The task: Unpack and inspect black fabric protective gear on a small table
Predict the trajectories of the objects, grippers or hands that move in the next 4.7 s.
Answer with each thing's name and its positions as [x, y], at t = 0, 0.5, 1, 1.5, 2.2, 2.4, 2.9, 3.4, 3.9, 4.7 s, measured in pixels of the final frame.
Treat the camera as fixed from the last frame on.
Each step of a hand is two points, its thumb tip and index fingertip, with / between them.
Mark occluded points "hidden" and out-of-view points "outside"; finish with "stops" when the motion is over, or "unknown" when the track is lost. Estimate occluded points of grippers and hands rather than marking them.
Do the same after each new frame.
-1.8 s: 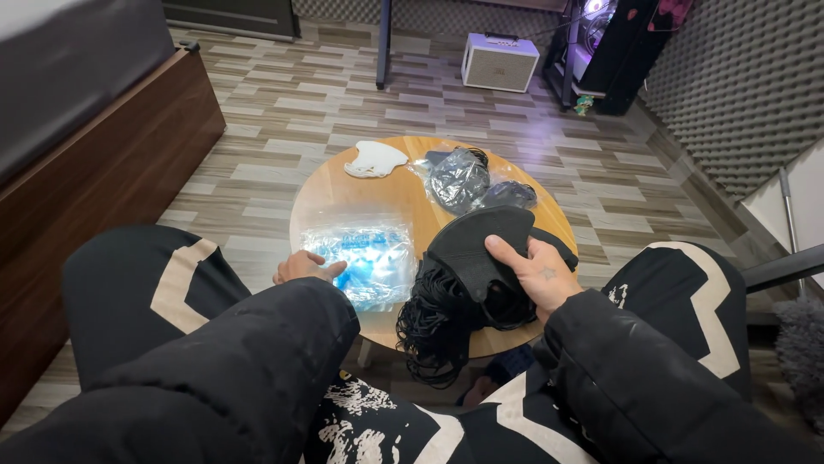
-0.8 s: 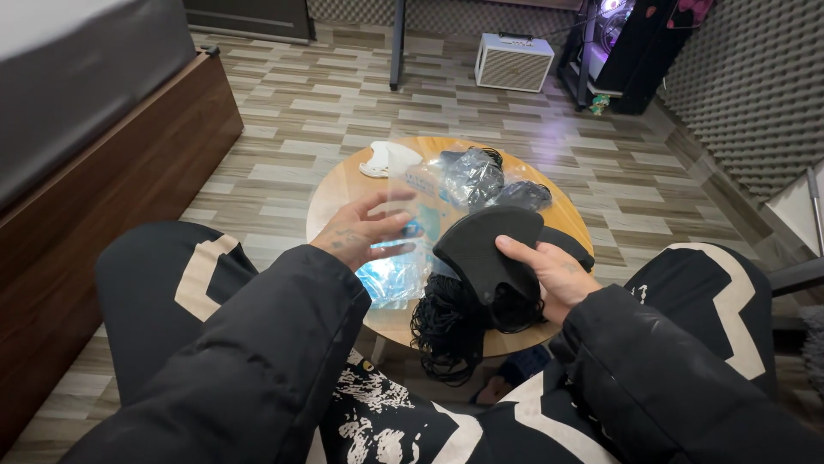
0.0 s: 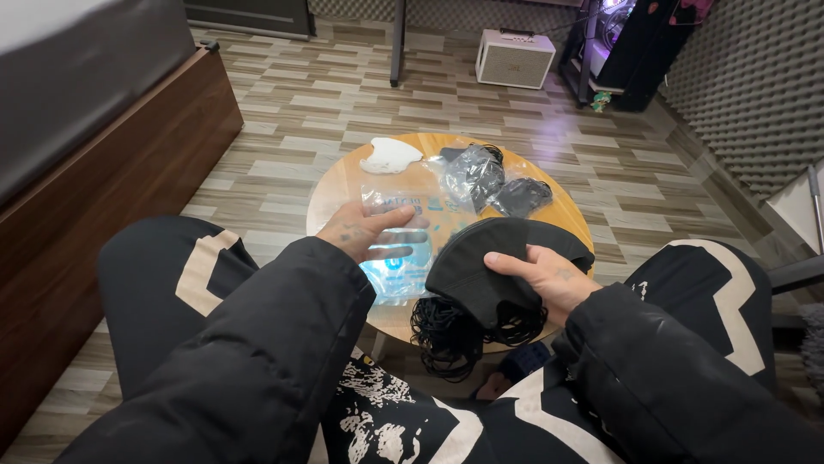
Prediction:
stack of black fabric masks: [479, 264] [511, 232] [509, 183] [484, 229] [454, 255] [466, 231] [456, 219] [451, 212] [455, 217] [474, 221]
clear plastic bag: [406, 226] [418, 248] [434, 251] [446, 263] [462, 247] [471, 232] [472, 221] [461, 212] [468, 214] [474, 212]
left hand: [418, 211]/[415, 212] [423, 217]/[415, 213] [444, 228]/[439, 216] [458, 249]/[450, 235] [464, 199]/[454, 174] [400, 153]/[376, 151] [452, 226]/[443, 220] [441, 220]/[430, 222] [437, 216]/[427, 218] [457, 205]/[442, 210]
right hand: [483, 259]/[485, 259] [514, 227]/[517, 220] [506, 172]/[514, 155] [476, 235]/[475, 216] [477, 248]/[470, 250] [495, 227]/[491, 231] [477, 218]/[494, 203] [501, 209]/[490, 193] [512, 215]/[511, 227] [499, 231]/[501, 229]

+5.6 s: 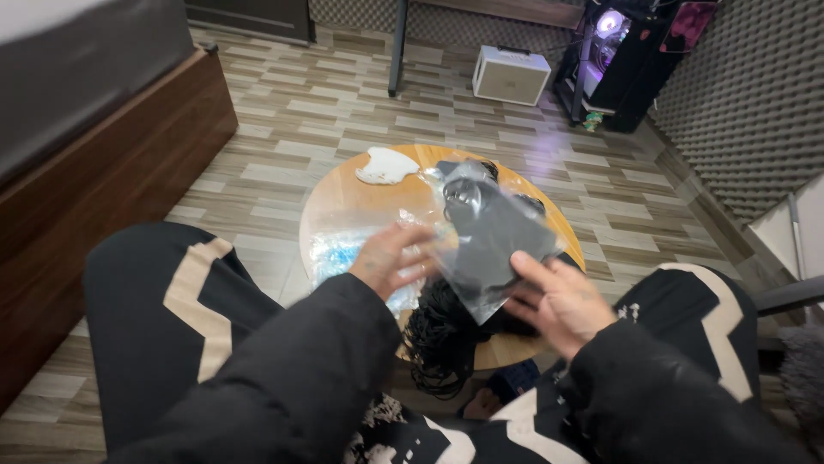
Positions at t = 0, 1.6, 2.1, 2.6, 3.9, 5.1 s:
stack of black fabric masks: hidden hidden hidden hidden [478, 267] [429, 256]
left hand: [436, 229]/[426, 229] [377, 237]/[375, 241] [376, 239]/[374, 241] [378, 239]/[375, 240] [395, 264]/[393, 264] [424, 236]/[424, 245]

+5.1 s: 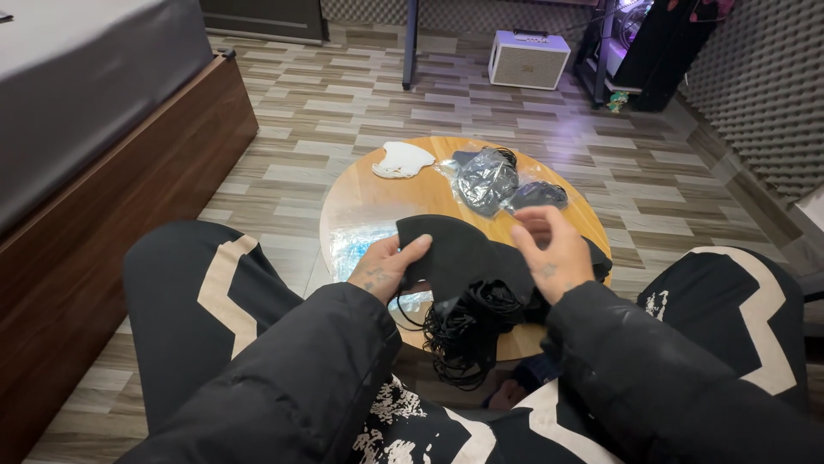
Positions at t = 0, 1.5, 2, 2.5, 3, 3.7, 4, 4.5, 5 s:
black fabric mask: [512, 268] [517, 264] [539, 243] [439, 267] [448, 259] hidden hidden hidden hidden
left hand: [436, 235]/[437, 243] [423, 240]/[427, 244] [419, 231]/[421, 238] [414, 236]/[418, 240] [413, 204]/[418, 231] [411, 211]/[425, 213] [429, 210]/[451, 227] [431, 233]/[424, 244] [435, 236]/[423, 243]
right hand: [511, 229]/[517, 215] [543, 255]/[542, 249] [575, 232]/[572, 226] [463, 241]/[463, 232] [477, 233]/[484, 230] [481, 238]/[470, 244] [482, 230]/[474, 235] [519, 251]/[522, 243] [512, 282]/[533, 253]

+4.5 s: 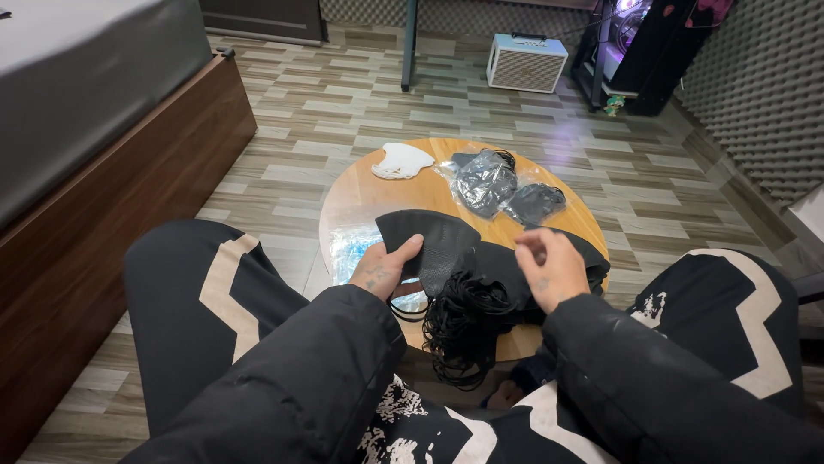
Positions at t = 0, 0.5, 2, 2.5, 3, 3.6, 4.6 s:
stack of black fabric masks: [431, 245] [431, 247] [434, 246] [448, 259] [460, 259] [457, 259] [429, 249]
black fabric mask: [502, 268] [502, 268] [445, 268] [451, 262] hidden hidden hidden
left hand: [429, 232]/[423, 243] [433, 235]/[422, 242] [444, 240]/[441, 247] [446, 218]/[442, 245] [418, 213]/[420, 205] [407, 204]/[426, 207] [419, 232]/[417, 242]
right hand: [516, 250]/[519, 243] [508, 282]/[530, 253] [459, 237]/[468, 231] [469, 234]/[477, 230] [487, 234]/[482, 236] [483, 234]/[473, 237] [508, 283]/[523, 255]

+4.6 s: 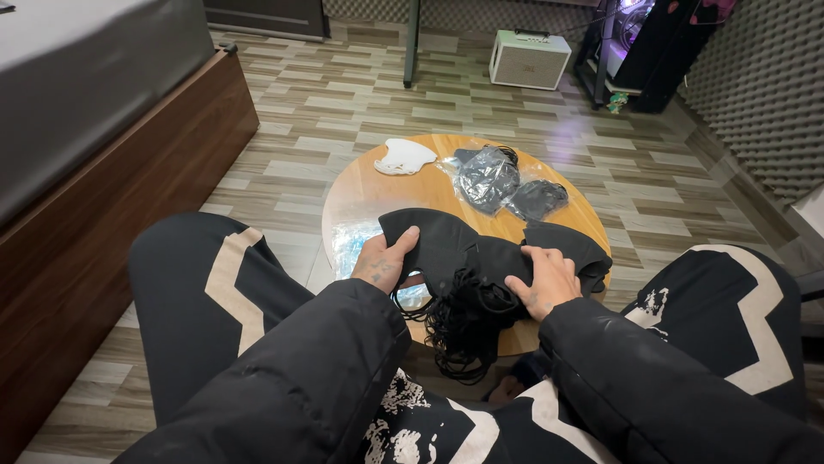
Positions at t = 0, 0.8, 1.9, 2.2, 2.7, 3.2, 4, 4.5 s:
stack of black fabric masks: [431, 244] [433, 244] [455, 260] [459, 262] [461, 258] [446, 250] stops
black fabric mask: [503, 262] [524, 252] [457, 261] hidden hidden hidden hidden hidden
left hand: [422, 226]/[420, 236] [426, 229]/[426, 237] [448, 214]/[437, 246] [471, 224]/[458, 243] [422, 216]/[430, 214] [441, 240]/[433, 248] stops
right hand: [510, 279]/[525, 251] [548, 234]/[551, 230] [474, 233]/[483, 222] [476, 230]/[476, 234] [483, 235]/[474, 242] [511, 234]/[511, 235] [509, 282]/[534, 250] [515, 278]/[543, 243]

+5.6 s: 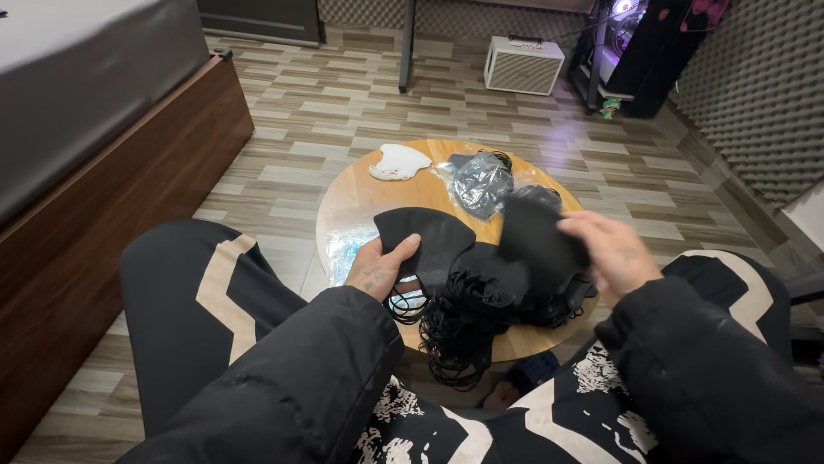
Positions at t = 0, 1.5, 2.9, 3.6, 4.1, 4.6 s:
stack of black fabric masks: [426, 242] [452, 262] [427, 254] [430, 253] [429, 250] [423, 240]
black fabric mask: hidden hidden [499, 269] [515, 260] [524, 257] [476, 271]
left hand: [425, 234]/[421, 242] [415, 215]/[421, 212] [421, 240]/[411, 249] [423, 238]/[413, 244] [419, 237]/[412, 246] [423, 228]/[420, 239]
right hand: [565, 222]/[565, 215] [472, 238]/[465, 248] [506, 284]/[521, 253] [516, 276]/[543, 247] [552, 241]/[550, 238] [499, 247]/[493, 236]

